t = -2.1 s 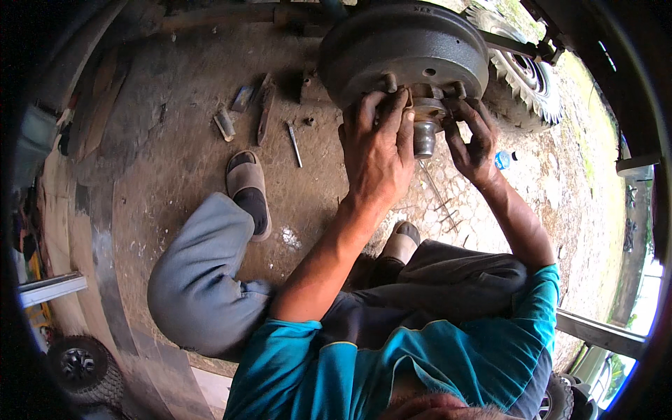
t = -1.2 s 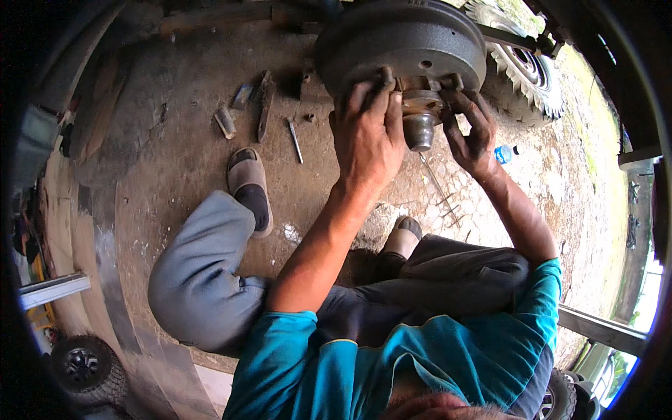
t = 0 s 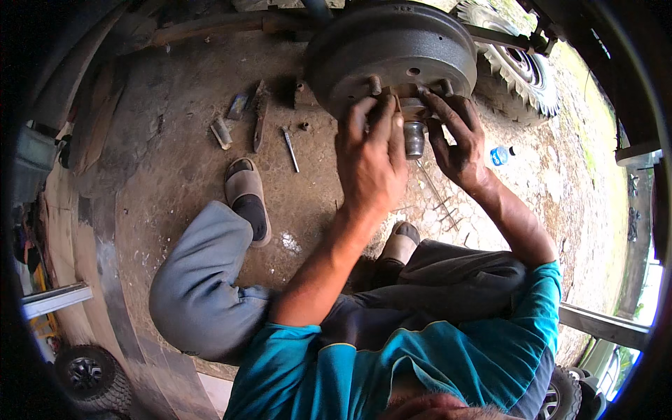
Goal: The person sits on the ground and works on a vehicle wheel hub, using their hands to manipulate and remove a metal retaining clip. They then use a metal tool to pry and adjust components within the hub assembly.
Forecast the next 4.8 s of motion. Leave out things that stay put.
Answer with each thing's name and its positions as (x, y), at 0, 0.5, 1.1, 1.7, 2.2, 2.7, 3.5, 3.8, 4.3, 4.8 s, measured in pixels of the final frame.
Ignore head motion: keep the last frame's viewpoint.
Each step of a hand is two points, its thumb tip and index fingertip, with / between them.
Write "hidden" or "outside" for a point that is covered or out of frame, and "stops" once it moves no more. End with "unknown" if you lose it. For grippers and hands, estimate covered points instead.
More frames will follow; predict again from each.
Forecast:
small flat metal clip: (397, 104) (396, 101) (387, 93) (391, 95) (392, 95) (393, 95) (401, 105) (387, 90) stops
left hand: (397, 116)/(388, 95) (397, 116)/(388, 94) (386, 106)/(381, 89) (392, 109)/(386, 94) (388, 110)/(385, 94) (391, 110)/(387, 91) (397, 119)/(392, 98) (386, 107)/(382, 91) (383, 106)/(379, 91) (391, 109)/(386, 91)
right hand: (436, 123)/(423, 91) (431, 127)/(427, 94) (415, 147)/(406, 113) (417, 145)/(408, 116) (411, 153)/(420, 112) stops

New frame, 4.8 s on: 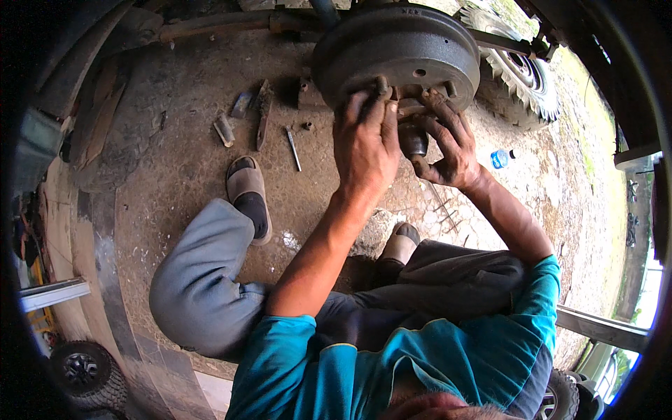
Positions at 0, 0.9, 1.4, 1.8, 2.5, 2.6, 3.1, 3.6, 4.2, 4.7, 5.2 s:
small flat metal clip: (395, 94) (405, 106) (364, 111) (397, 109) (375, 116) (372, 117) (358, 122) (366, 129) (381, 125) (378, 123) (376, 128)
left hand: (396, 111)/(390, 94) (397, 117)/(392, 98) (361, 119)/(368, 104) (396, 119)/(393, 96) (405, 118)/(401, 98) (400, 119)/(398, 99) (351, 128)/(356, 115) (361, 142)/(363, 126) (383, 135)/(381, 119) (380, 129)/(377, 116) (379, 133)/(384, 129)

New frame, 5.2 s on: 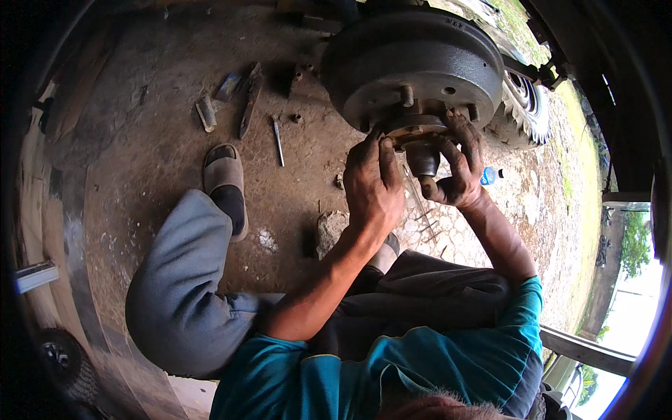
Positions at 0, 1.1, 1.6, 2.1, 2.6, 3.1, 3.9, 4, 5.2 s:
small flat metal clip: (381, 135) (388, 133) (380, 141) (382, 131) (381, 131) (383, 137) (383, 136) (384, 138) (383, 151)
left hand: (385, 142)/(388, 137) (388, 142)/(381, 117) (392, 152)/(384, 124) (388, 144)/(384, 119) (391, 140)/(378, 116) (403, 143)/(382, 116) (402, 139)/(384, 114) (403, 139)/(385, 115) (409, 148)/(386, 118)

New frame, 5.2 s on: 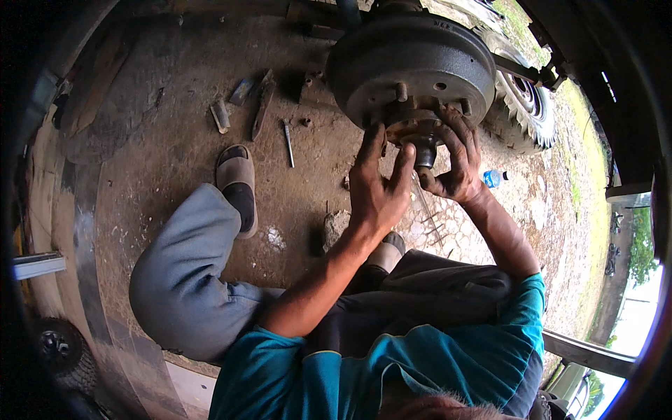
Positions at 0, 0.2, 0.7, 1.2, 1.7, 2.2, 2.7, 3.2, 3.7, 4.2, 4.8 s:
left hand: (408, 142)/(387, 116) (411, 142)/(391, 116) (413, 151)/(387, 112) (420, 148)/(392, 114) (415, 149)/(393, 120) (420, 153)/(385, 117) (415, 147)/(389, 114) (414, 142)/(390, 116) (414, 145)/(390, 118) (410, 144)/(388, 114) (408, 142)/(390, 118)
right hand: (419, 162)/(436, 120) (408, 166)/(431, 109) (407, 164)/(426, 109) (405, 161)/(427, 109) stops

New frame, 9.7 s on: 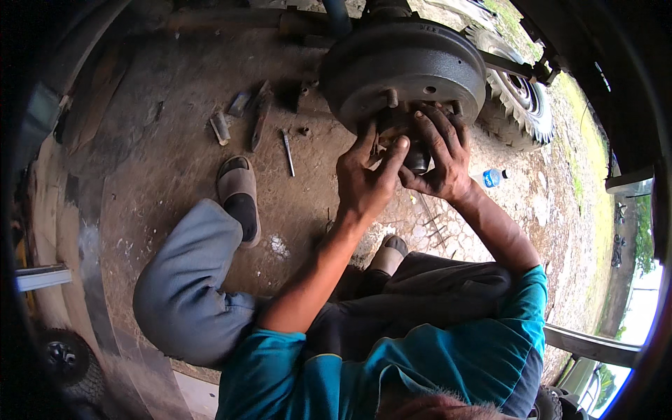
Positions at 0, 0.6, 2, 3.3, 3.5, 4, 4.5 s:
left hand: (410, 150)/(383, 120) (408, 150)/(381, 121) (385, 147)/(367, 123) (365, 139)/(364, 128) (364, 134)/(365, 126) (370, 140)/(363, 122) (363, 134)/(366, 121)

